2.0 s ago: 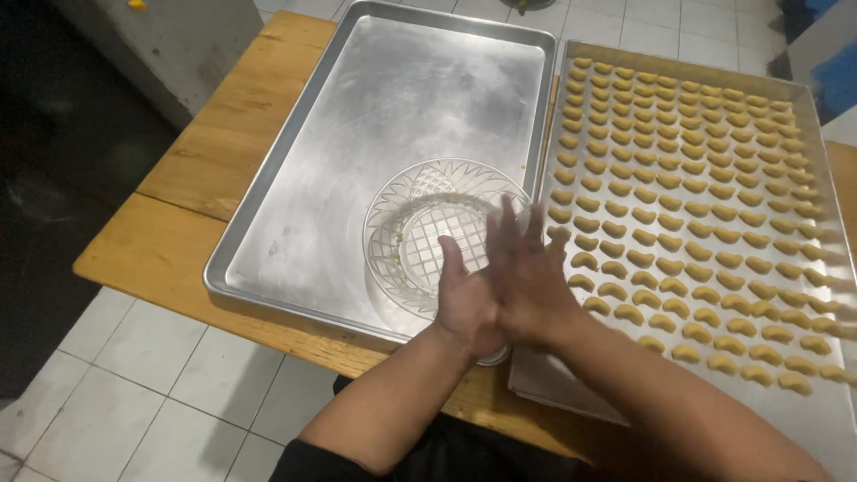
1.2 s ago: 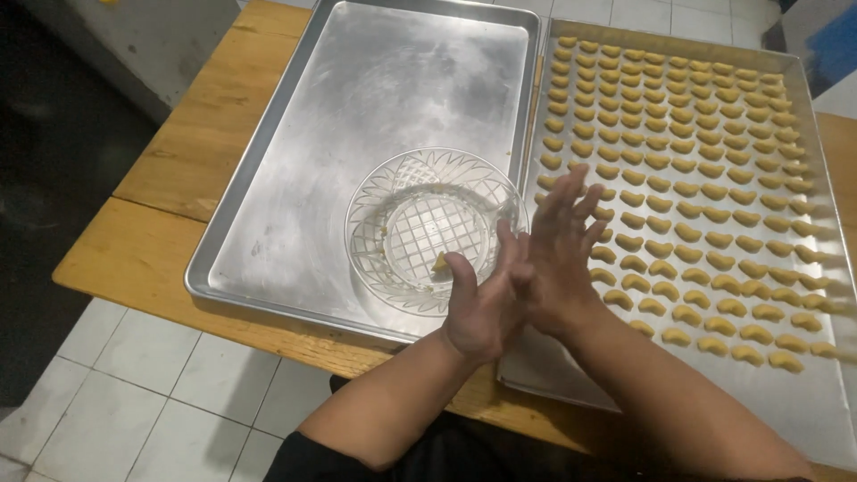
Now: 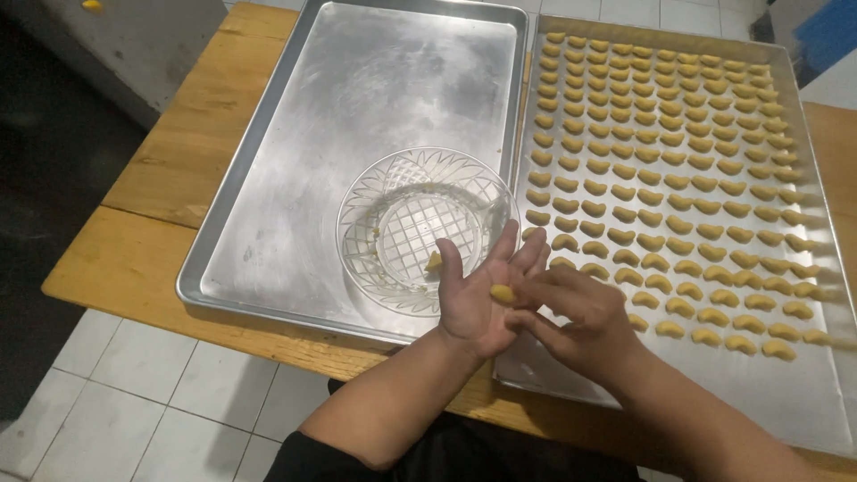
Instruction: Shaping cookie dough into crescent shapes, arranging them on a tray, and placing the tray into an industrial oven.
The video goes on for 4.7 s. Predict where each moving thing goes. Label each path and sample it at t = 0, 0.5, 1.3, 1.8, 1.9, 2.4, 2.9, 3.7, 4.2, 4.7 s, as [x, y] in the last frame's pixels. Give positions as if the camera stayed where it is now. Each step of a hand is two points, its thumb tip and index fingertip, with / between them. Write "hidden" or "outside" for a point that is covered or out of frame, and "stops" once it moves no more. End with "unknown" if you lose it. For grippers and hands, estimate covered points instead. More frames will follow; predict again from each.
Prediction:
small yellow dough piece: [502, 293] [527, 311] [454, 299] [373, 261] [375, 261] [383, 269] [394, 270] [414, 272] hidden hidden
left hand: [432, 243]/[518, 220] [514, 263]/[530, 226] [422, 241]/[472, 227] [335, 215]/[373, 190] [338, 215]/[374, 191] [345, 222]/[386, 195] [414, 227]/[445, 213] [339, 234]/[421, 198] [401, 234]/[469, 210] [405, 236]/[469, 206]
right hand: [506, 317]/[512, 289] [525, 317]/[525, 307] [479, 300]/[476, 282] [441, 265]/[433, 266] [446, 262]/[443, 268] [468, 253]/[462, 237] [425, 272]/[420, 279] [432, 241]/[426, 214] [417, 298]/[439, 197] [435, 346]/[442, 247]

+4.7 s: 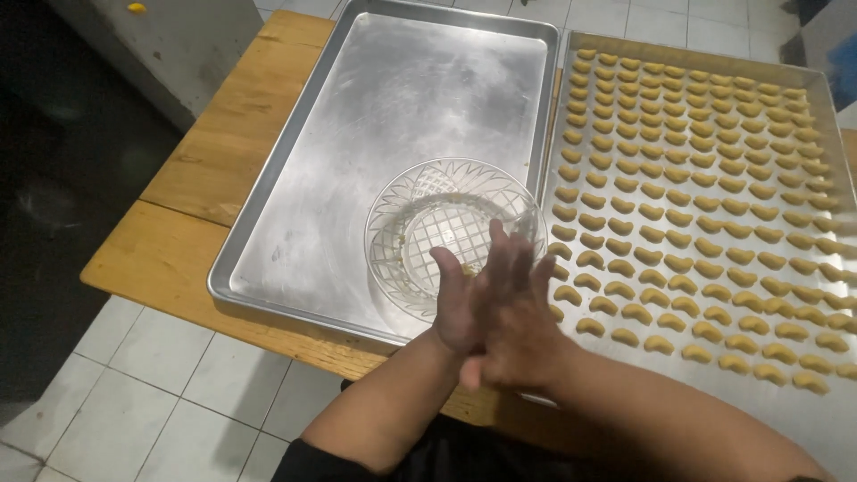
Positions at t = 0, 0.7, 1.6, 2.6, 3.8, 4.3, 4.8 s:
small yellow dough piece: hidden hidden hidden hidden [818, 382] [836, 384] [843, 392]
left hand: [436, 247]/[502, 221] [509, 276]/[591, 249] [540, 272]/[651, 260] [601, 293]/[612, 263] [752, 376]/[735, 341] [795, 410]/[770, 380] [769, 386]/[763, 363]
right hand: [466, 361]/[481, 263] [521, 410]/[561, 283] [571, 307]/[641, 231] [595, 349]/[592, 334] [823, 393]/[833, 374] [853, 392]/[850, 378] [846, 382]/[849, 362]

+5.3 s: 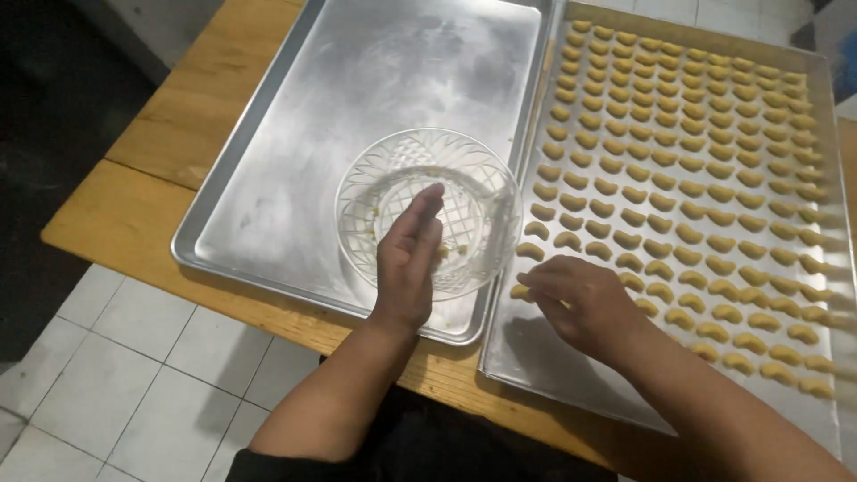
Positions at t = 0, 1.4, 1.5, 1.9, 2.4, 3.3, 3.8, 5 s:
small yellow dough piece: [442, 253] [457, 235] [461, 229] hidden hidden [405, 249] hidden [418, 266]
left hand: [439, 226]/[436, 190] [442, 239]/[445, 207] [447, 242]/[450, 211] [444, 246]/[446, 233] [424, 255]/[438, 245] [372, 197]/[436, 193] [321, 202]/[427, 162] [338, 203]/[430, 189]
right hand: [535, 293]/[521, 285] [454, 230]/[456, 236] [452, 233]/[452, 229] [437, 239]/[436, 232] [440, 238]/[436, 236] [403, 258]/[391, 226] [387, 247]/[415, 159] [460, 198]/[442, 131]

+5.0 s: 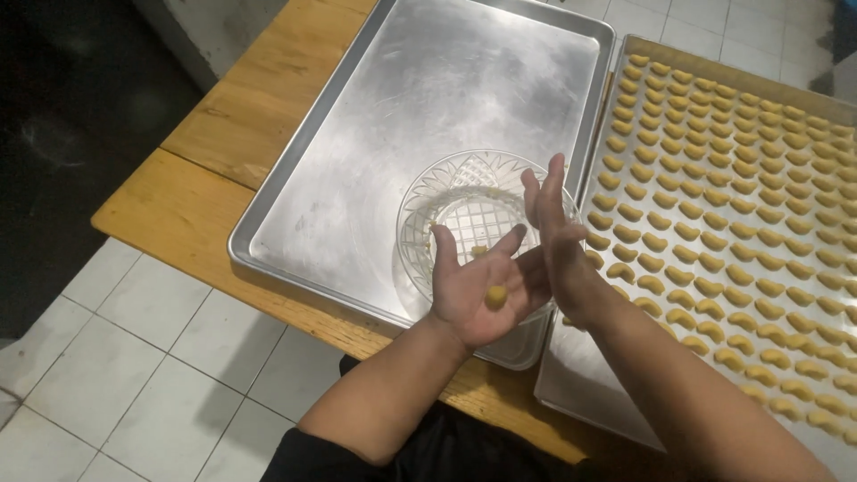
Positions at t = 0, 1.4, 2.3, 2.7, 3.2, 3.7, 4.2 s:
small yellow dough piece: [495, 295] hidden [558, 327] [612, 336] [674, 347] [588, 339] [586, 340]
left hand: [420, 224]/[522, 220] [485, 257]/[588, 205] [506, 270]/[576, 234] [645, 320]/[637, 273] [573, 265]/[584, 231] [537, 256]/[552, 228] [537, 257]/[549, 230]
right hand: [580, 240]/[540, 163] [507, 268]/[561, 215] [564, 345]/[574, 326] [606, 375]/[607, 362] [679, 359]/[687, 344] [604, 340]/[607, 330] [691, 321]/[694, 315]

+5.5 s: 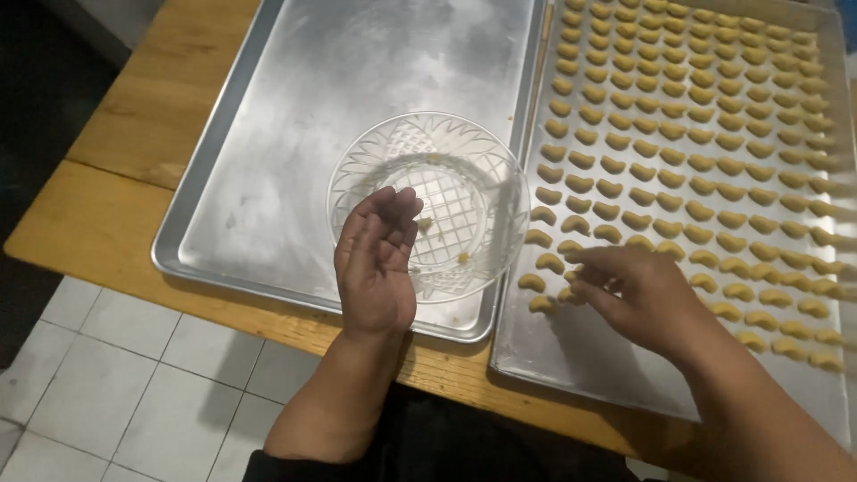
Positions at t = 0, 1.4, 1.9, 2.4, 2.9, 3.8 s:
small yellow dough piece: [424, 225] [436, 267] hidden hidden hidden [569, 325]
left hand: [373, 222]/[390, 195] [379, 212]/[436, 193] [460, 224]/[546, 217] [515, 268]/[623, 232] [542, 255]/[666, 212] [590, 269]/[589, 212]
right hand: [571, 288]/[566, 270] [429, 256]/[424, 247] [527, 286]/[577, 182] [527, 420]/[587, 274] [558, 279]/[652, 211] [579, 343]/[579, 318]

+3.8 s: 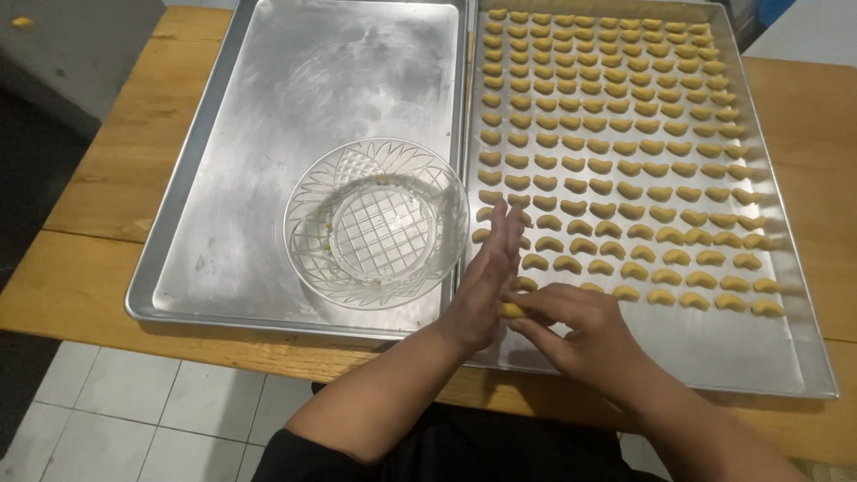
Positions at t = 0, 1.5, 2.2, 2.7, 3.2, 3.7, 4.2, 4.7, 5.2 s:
empty metal tray with rounded corners: [323, 145] [323, 145] [323, 145] [323, 145] [311, 140] [302, 138] stops
clear patterned bowl: [376, 224] [376, 224] [376, 229] [349, 195] stops
small yellow dough piece: [495, 297] [495, 297] [495, 297] [495, 297] [495, 297] [490, 297] [485, 296] [505, 292] [494, 276]
small yellow dough piece: [512, 309] hidden [522, 284] [522, 284] [522, 284] [517, 284] [512, 285] [530, 279] [521, 263]
left hand: [496, 248]/[504, 203] [506, 263]/[521, 258] [446, 282]/[440, 269] [400, 311]/[372, 316] [361, 323]/[324, 320] [380, 306]/[362, 294] [478, 256]/[450, 266] [475, 261]/[449, 263] [467, 257]/[446, 256]
right hand: [513, 322]/[507, 298] [564, 277]/[548, 263] [538, 300]/[535, 283] [448, 348]/[448, 317] [379, 321]/[372, 320] [447, 252]/[455, 238] [765, 241]/[776, 252] [782, 237]/[778, 240] [774, 229]/[770, 235]

